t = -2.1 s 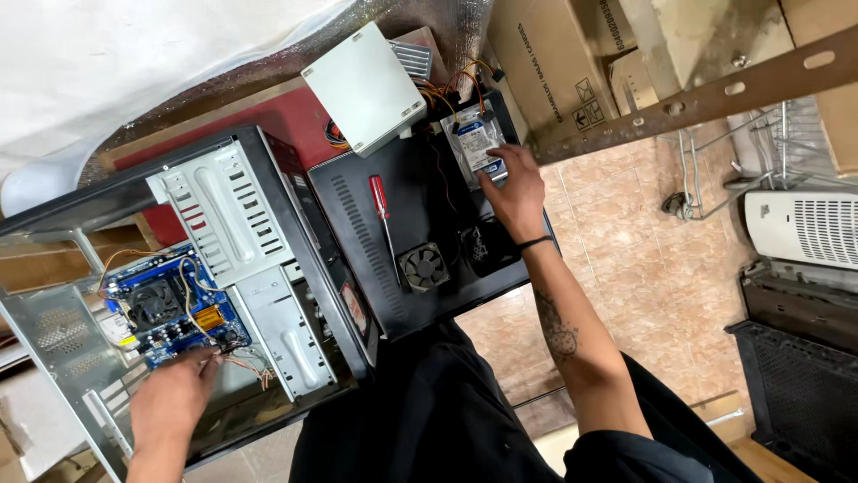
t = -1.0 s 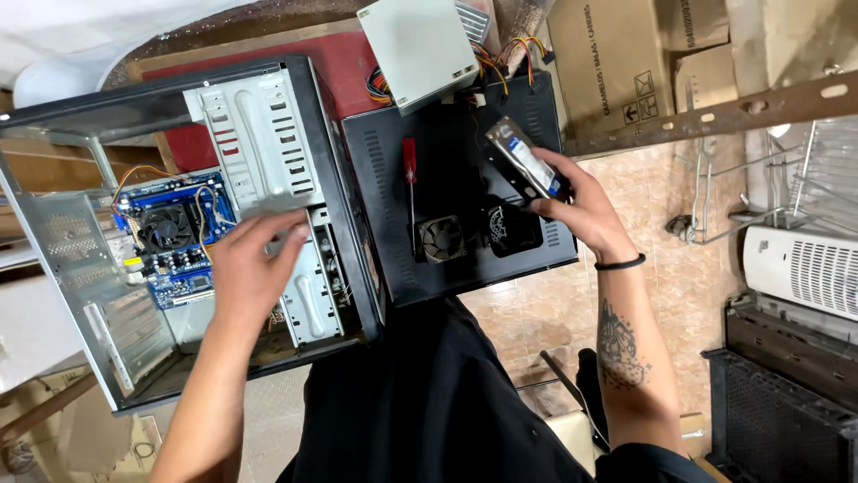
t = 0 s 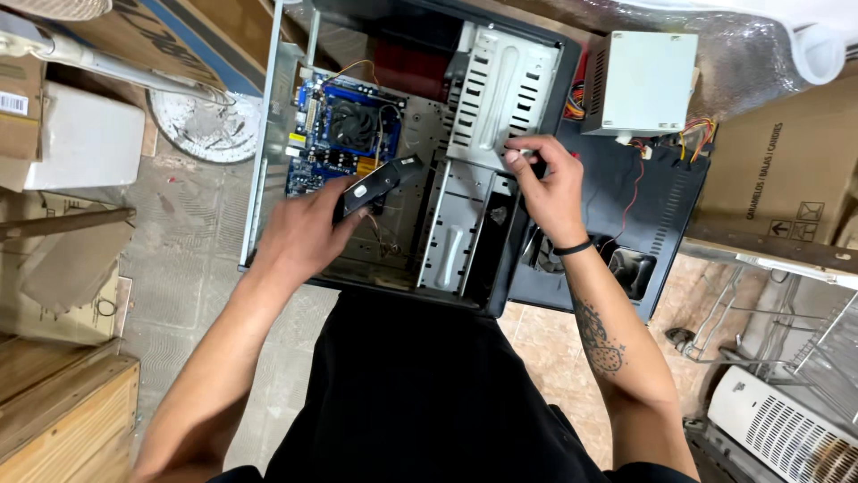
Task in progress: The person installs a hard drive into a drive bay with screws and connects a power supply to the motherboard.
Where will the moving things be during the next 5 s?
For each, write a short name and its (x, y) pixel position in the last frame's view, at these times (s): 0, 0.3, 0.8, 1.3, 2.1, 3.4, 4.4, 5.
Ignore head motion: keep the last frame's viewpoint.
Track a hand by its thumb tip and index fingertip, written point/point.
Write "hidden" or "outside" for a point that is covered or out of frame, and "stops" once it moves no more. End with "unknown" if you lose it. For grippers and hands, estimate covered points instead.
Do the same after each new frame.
hard drive: (377, 185) (386, 224) (403, 227) (409, 226) (419, 234) (414, 230) stops
left hand: (359, 217)/(357, 181) (360, 248)/(369, 216) (352, 236)/(368, 235) (364, 234)/(375, 232) (402, 235)/(407, 231) (414, 240)/(431, 221) stops
right hand: (507, 151)/(508, 143) (509, 150)/(506, 155) stops

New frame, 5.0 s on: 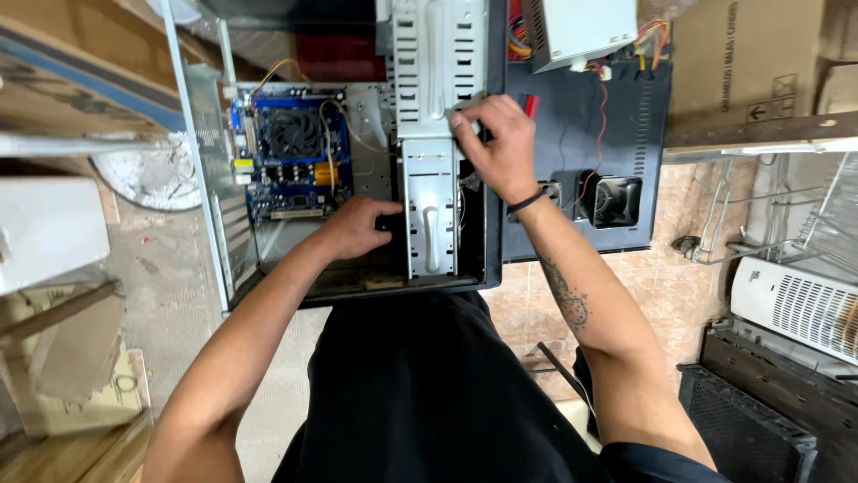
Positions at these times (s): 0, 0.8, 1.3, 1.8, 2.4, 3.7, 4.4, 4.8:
hard drive: (390, 223) (367, 218) hidden hidden hidden hidden hidden (390, 224)
small screw: hidden hidden hidden hidden hidden (502, 99) (441, 174) (455, 200)
left hand: (393, 236)/(405, 206) (387, 244)/(390, 196) unknown
right hand: (455, 114)/(460, 124) (605, 126)/(601, 121) outside outside outside (501, 102)/(539, 59) (441, 170)/(439, 167) (460, 197)/(458, 196)

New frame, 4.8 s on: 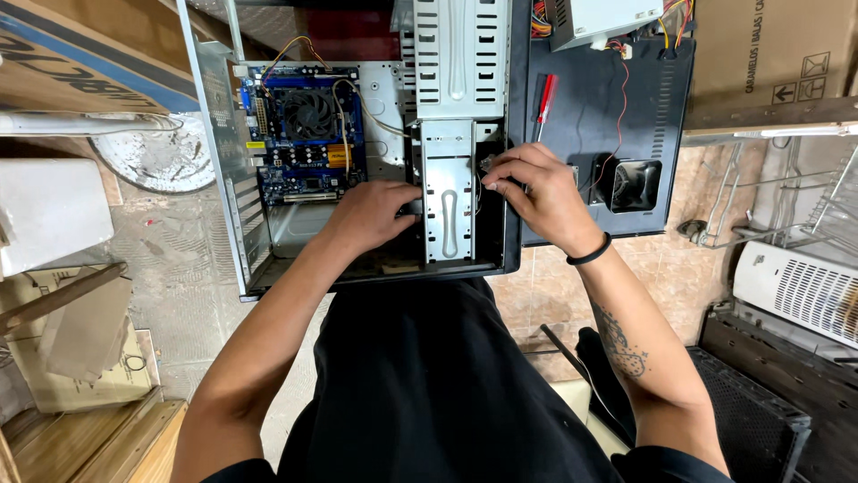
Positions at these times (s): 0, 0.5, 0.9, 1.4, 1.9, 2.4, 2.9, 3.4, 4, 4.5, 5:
small screw: (484, 184) (436, 212) hidden hidden hidden hidden hidden hidden (433, 192) hidden hidden
right hand: (489, 181)/(488, 179) (442, 213)/(444, 207) (433, 210)/(437, 205) (433, 211)/(436, 203) (430, 205)/(432, 197) (432, 206)/(436, 195) (434, 206)/(432, 193) (432, 208)/(432, 194) (437, 198)/(446, 196) (432, 210)/(437, 208) (436, 210)/(438, 209)

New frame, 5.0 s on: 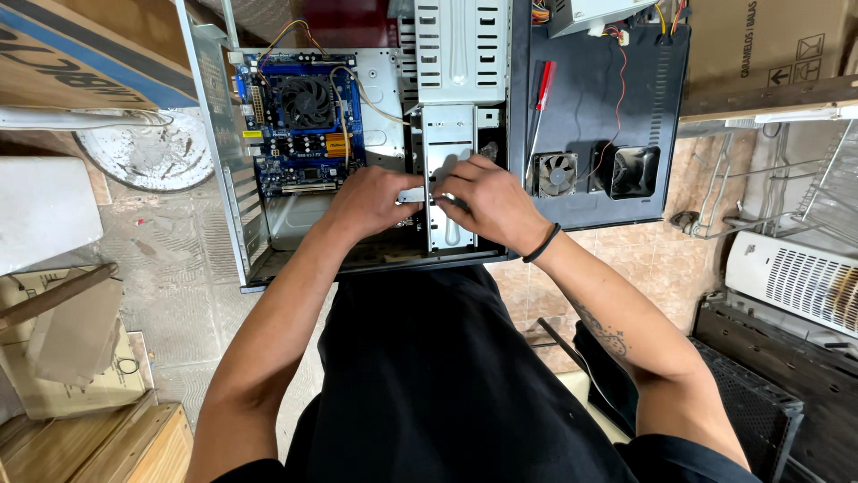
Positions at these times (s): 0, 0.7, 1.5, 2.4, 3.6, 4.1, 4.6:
small screw: hidden hidden hidden hidden hidden (465, 195) (504, 191)
left hand: (419, 204)/(430, 181) (416, 203)/(427, 182) (416, 206)/(428, 182) (418, 204)/(428, 181) (419, 209)/(424, 183) (456, 197)/(463, 191) (496, 174)/(497, 179)
right hand: (439, 197)/(441, 195) (431, 194)/(443, 193) (432, 198)/(442, 196) (431, 198)/(440, 193) (431, 194)/(441, 191) (465, 200)/(468, 196) (511, 194)/(514, 189)

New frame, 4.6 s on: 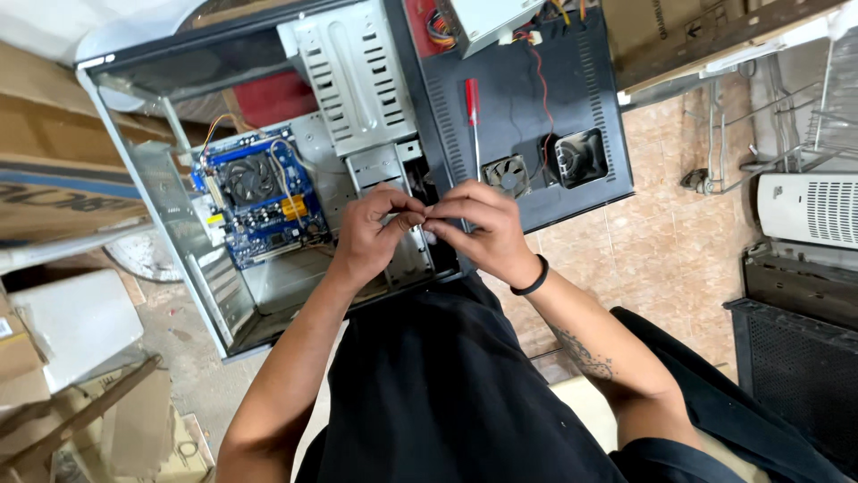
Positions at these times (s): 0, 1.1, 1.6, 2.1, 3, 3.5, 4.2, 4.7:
hard drive: hidden hidden hidden hidden hidden (325, 244) (358, 240) (356, 238)
small screw: hidden hidden hidden outside (467, 66) (373, 134) (416, 180) (380, 231)
left hand: (417, 203)/(421, 207) (477, 136)/(478, 131) (474, 149)/(473, 148) (481, 140)/(481, 138) (460, 60)/(461, 60) (368, 120)/(376, 121) (362, 248)/(372, 222) (362, 244)/(370, 220)
right hand: (427, 219)/(428, 214) outside outside outside (467, 61)/outside (373, 126)/(367, 126) (420, 179)/(417, 176) (382, 227)/(385, 229)

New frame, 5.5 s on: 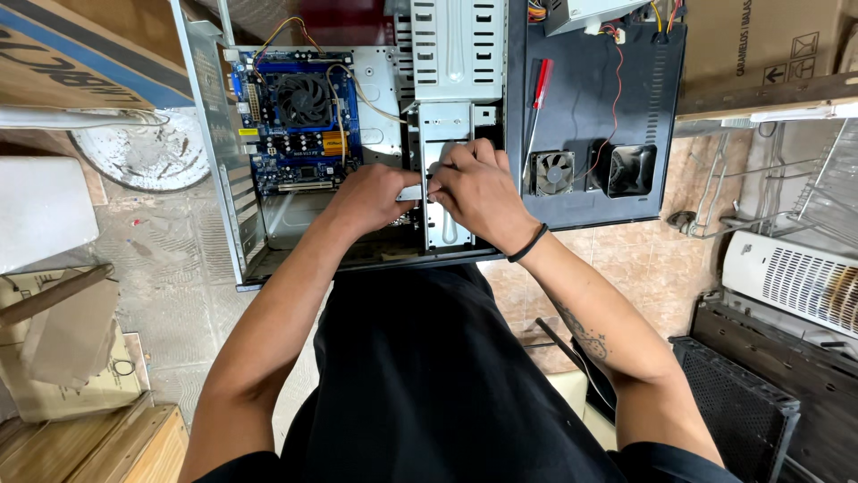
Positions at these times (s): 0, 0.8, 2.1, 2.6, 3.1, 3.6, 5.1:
hard drive: (410, 193) (409, 193) (411, 192) (399, 196) (394, 200) (405, 196) (406, 196)
red-handled screwdriver: (535, 111) (535, 111) (535, 111) (535, 111) (531, 120) (676, 90) (491, 199)
left hand: (413, 203)/(425, 179) (414, 199)/(428, 176) (408, 200)/(424, 177) (400, 210)/(401, 176) (394, 217)/(396, 179) (404, 212)/(407, 172) (415, 203)/(429, 178)
right hand: (436, 194)/(440, 192) (437, 193)/(440, 181) (503, 129)/(507, 120) (566, 121)/(565, 115) (520, 110)/(535, 106) (672, 82)/(687, 66) (487, 200)/(501, 191)

